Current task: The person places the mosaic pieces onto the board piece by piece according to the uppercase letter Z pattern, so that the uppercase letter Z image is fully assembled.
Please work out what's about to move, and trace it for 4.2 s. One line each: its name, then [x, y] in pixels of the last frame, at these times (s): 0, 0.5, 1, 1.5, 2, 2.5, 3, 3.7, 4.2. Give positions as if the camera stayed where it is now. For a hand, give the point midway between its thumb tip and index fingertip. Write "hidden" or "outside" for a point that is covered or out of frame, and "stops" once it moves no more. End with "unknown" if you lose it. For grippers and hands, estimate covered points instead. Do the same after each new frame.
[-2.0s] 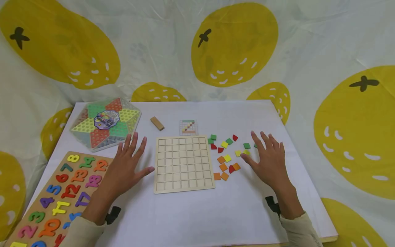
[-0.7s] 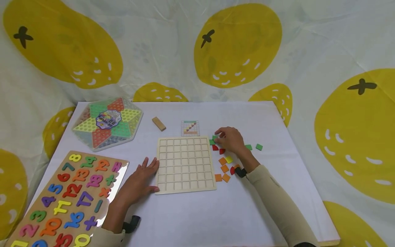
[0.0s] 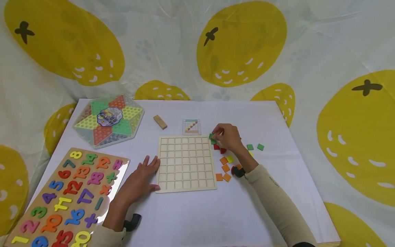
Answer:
green square tile: [212, 137] [192, 138] [175, 139] [171, 142] stops
green square tile: [214, 142] [214, 142] [214, 142] [214, 142] [214, 142] [214, 142] [214, 142] [212, 139] [195, 138]
right hand: [217, 135] [197, 138] [179, 139] [175, 140] [176, 140] [201, 136] [217, 141] [217, 137] [200, 137]

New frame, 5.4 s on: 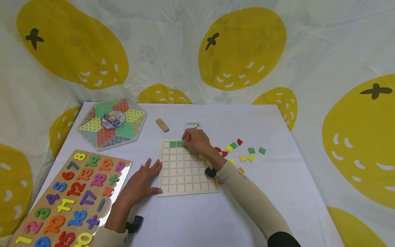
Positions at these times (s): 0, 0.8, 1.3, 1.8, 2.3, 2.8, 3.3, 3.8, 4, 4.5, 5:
green square tile: hidden hidden [234, 145] [232, 145] [212, 141] [192, 143] [186, 144] stops
right hand: [187, 142] [220, 139] [238, 144] [236, 144] [216, 140] [196, 142] [191, 142] [199, 140] [210, 139] [239, 143] [255, 149]

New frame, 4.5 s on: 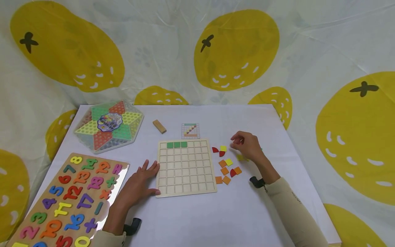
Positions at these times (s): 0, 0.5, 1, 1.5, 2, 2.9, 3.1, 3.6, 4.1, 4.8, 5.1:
green square tile: [248, 150] [248, 150] [245, 150] [222, 144] [198, 144] [191, 145] stops
green square tile: [259, 150] [259, 150] [259, 150] [259, 150] [259, 150] [259, 150] [259, 150] [259, 150] [259, 149] [246, 147] [228, 145]
right hand: [235, 143] [251, 149] [248, 148] [225, 143] [202, 143] [198, 143] [206, 142] [235, 143] [264, 150] [253, 146] [234, 144]

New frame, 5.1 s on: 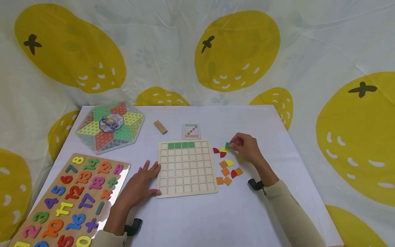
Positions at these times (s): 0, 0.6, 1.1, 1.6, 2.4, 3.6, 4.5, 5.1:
green square tile: [228, 145] [200, 145] stops
red quarter-circle tile: [216, 150] [216, 150] [216, 150] [216, 150] [211, 149] [198, 150] stops
right hand: [234, 145] [205, 143] [204, 143] [217, 147] [215, 148] [214, 143] [244, 143] [228, 150]

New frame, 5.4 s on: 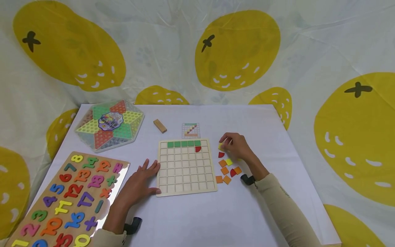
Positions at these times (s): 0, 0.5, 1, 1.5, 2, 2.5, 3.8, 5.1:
yellow square tile: [221, 146] [206, 147] [192, 148] stops
red quarter-circle tile: [222, 155] [222, 155] [222, 155] [222, 155] [222, 155] [221, 155] [196, 156] [192, 156]
right hand: [225, 145] [210, 144] [197, 148] [198, 149] [220, 146] [227, 155] [200, 156] [214, 152]

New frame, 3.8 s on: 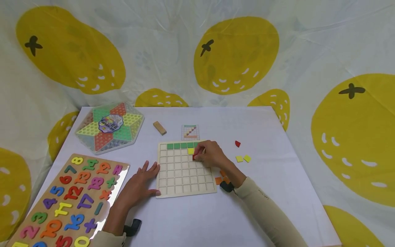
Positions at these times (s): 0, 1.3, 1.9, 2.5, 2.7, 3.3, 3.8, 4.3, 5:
yellow square tile: hidden hidden [228, 163] [228, 163] [227, 161] [214, 159] [198, 157] [186, 158] [184, 158]
right hand: [199, 157] [213, 154] [232, 161] [233, 163] [232, 161] [217, 158] [203, 157] [191, 157] [189, 158]

